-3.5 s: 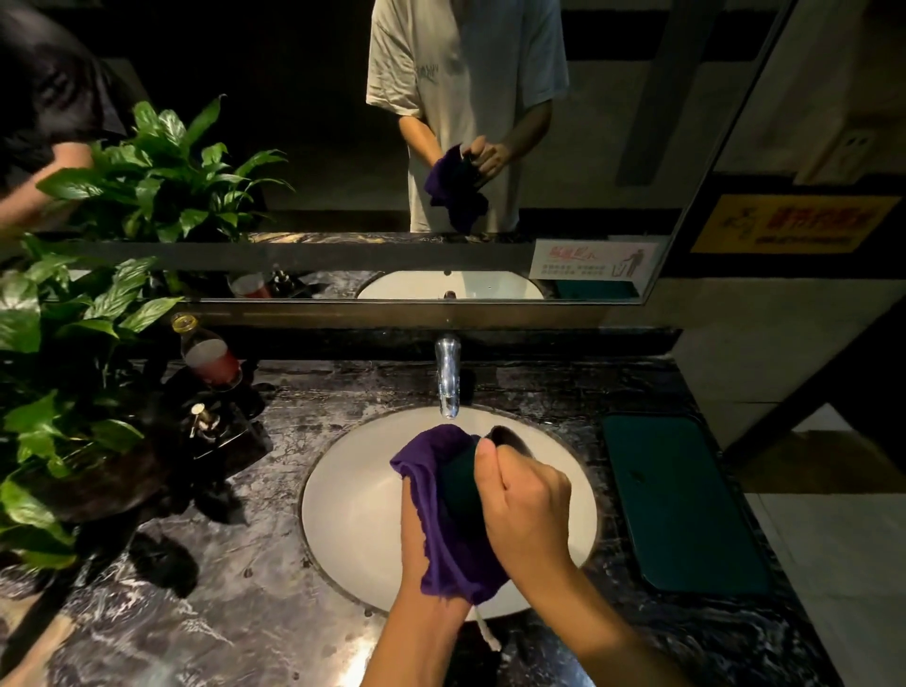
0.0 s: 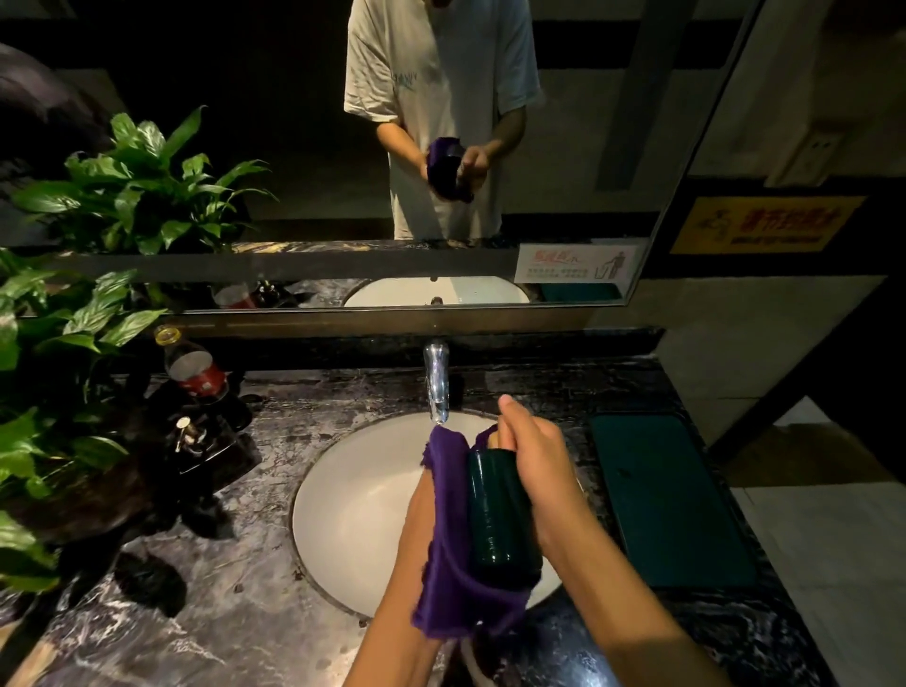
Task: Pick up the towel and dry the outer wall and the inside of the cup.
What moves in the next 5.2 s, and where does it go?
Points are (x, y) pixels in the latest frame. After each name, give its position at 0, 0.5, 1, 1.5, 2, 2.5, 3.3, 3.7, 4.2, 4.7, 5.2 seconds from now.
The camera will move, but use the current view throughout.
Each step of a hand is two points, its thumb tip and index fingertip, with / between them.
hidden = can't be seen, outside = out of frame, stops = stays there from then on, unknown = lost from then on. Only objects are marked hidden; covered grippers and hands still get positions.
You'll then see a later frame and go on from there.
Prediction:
dark green metal cup: (503, 516) (471, 471) (495, 478) (532, 491) (519, 509) (534, 496) (509, 485) (501, 491) (491, 483) (498, 492) (504, 475)
purple towel: hidden hidden (434, 490) (483, 543) (486, 480) (495, 484) (474, 523) (471, 525) (463, 514) (475, 527) (481, 509)
right hand: (494, 400)/(507, 452) (461, 511)/(480, 453) (497, 516)/(509, 444) (533, 468)/(523, 441) (527, 468)/(496, 467) (550, 461)/(522, 455) (521, 466)/(497, 448) (506, 438)/(477, 442) (498, 436)/(473, 444) (501, 440)/(480, 448) (512, 424)/(486, 434)

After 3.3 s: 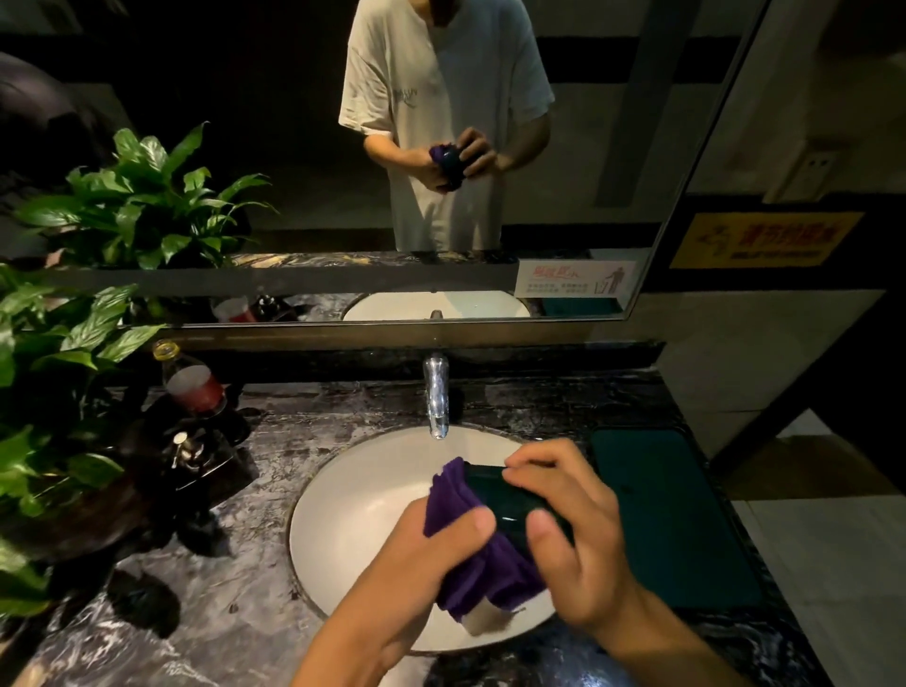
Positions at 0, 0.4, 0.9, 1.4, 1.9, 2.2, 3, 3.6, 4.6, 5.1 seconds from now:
dark green metal cup: (510, 510) (502, 515) (492, 506) (499, 515) (505, 497) (514, 501) (499, 526) (505, 508) (513, 517) (513, 528)
purple towel: (474, 550) (472, 550) (463, 539) (475, 552) (481, 532) (488, 525) (471, 562) (445, 548) (459, 548) (463, 563)
left hand: (505, 503)/(513, 481) (509, 570)/(514, 534) (505, 556)/(510, 534) (522, 584)/(522, 545) (513, 554)/(522, 523) (500, 556)/(507, 549) (501, 589)/(503, 565) (481, 538)/(502, 505) (498, 570)/(513, 497) (497, 592)/(514, 529)
right hand: (522, 491)/(497, 470) (506, 461)/(477, 464) (498, 458)/(473, 465) (501, 462)/(480, 469) (512, 446)/(487, 455) (523, 450)/(502, 465) (498, 473)/(478, 484) (499, 497)/(483, 469) (517, 496)/(497, 469) (494, 510)/(483, 483)

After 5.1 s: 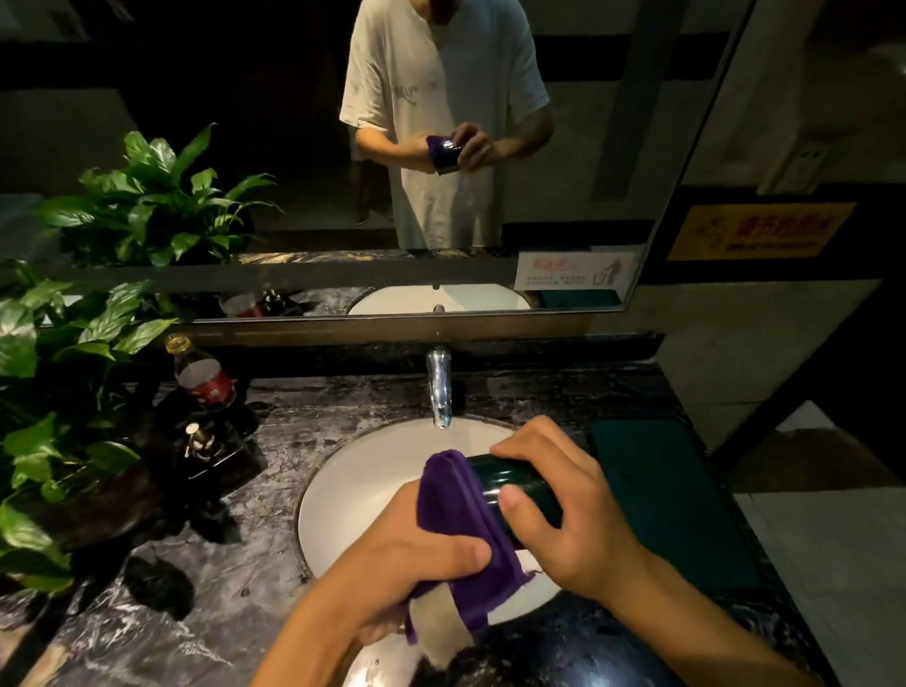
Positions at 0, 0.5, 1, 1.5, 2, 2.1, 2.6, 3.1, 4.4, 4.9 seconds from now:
dark green metal cup: (511, 499) (510, 507) (525, 501) (500, 457) (449, 484) (466, 486) (462, 495) (478, 493) (488, 510) (473, 452)
purple towel: (464, 531) (468, 488) (448, 476) (441, 490) (519, 498) (535, 509) (533, 507) (542, 495) (527, 452) (553, 517)
left hand: (497, 556)/(513, 500) (513, 524)/(482, 486) (398, 447)/(427, 431) (480, 508)/(433, 433) (449, 521)/(468, 450) (469, 523)/(483, 454) (468, 521)/(474, 448) (493, 497)/(462, 433) (478, 457)/(477, 425) (514, 490)/(444, 422)
right hand: (493, 482)/(483, 457) (525, 455)/(493, 473) (560, 464)/(523, 471) (552, 435)/(525, 427) (590, 453)/(523, 452) (574, 453)/(501, 446) (531, 480)/(506, 467) (539, 490)/(511, 488) (497, 486)/(504, 412) unknown

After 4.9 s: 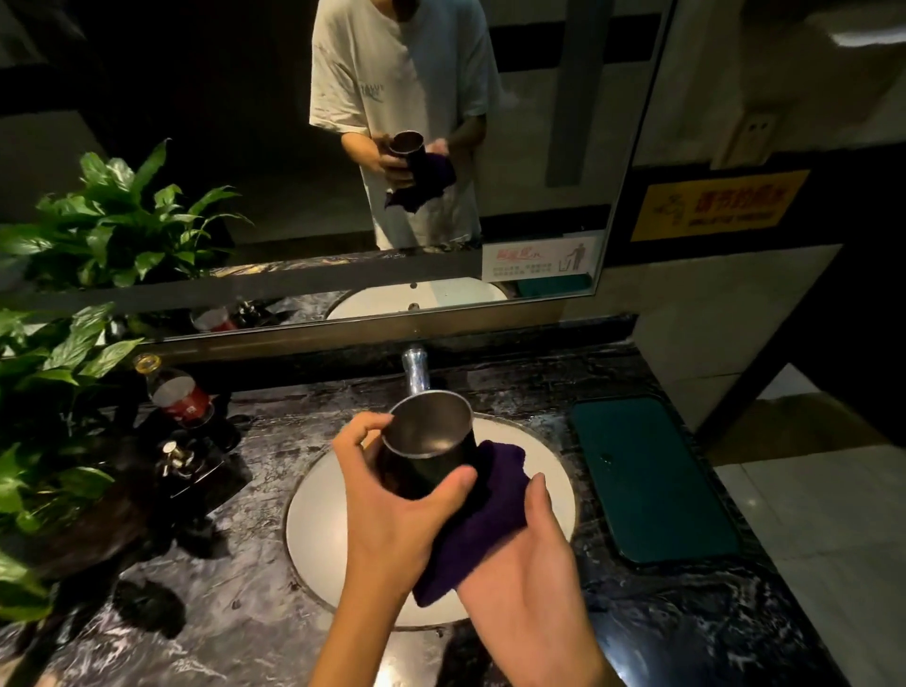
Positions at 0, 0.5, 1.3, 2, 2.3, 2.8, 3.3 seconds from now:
dark green metal cup: (429, 445) (446, 513) (471, 594) (477, 591) (518, 577) (559, 554) (648, 500)
purple towel: (508, 501) (537, 540) (586, 625) (596, 654) (602, 665) stops
left hand: (472, 479)/(397, 418) (480, 526)/(413, 457) (492, 588)/(429, 541) (497, 581)/(438, 540) (555, 593)/(479, 527) (591, 590)/(542, 519) (625, 613)/(572, 552)

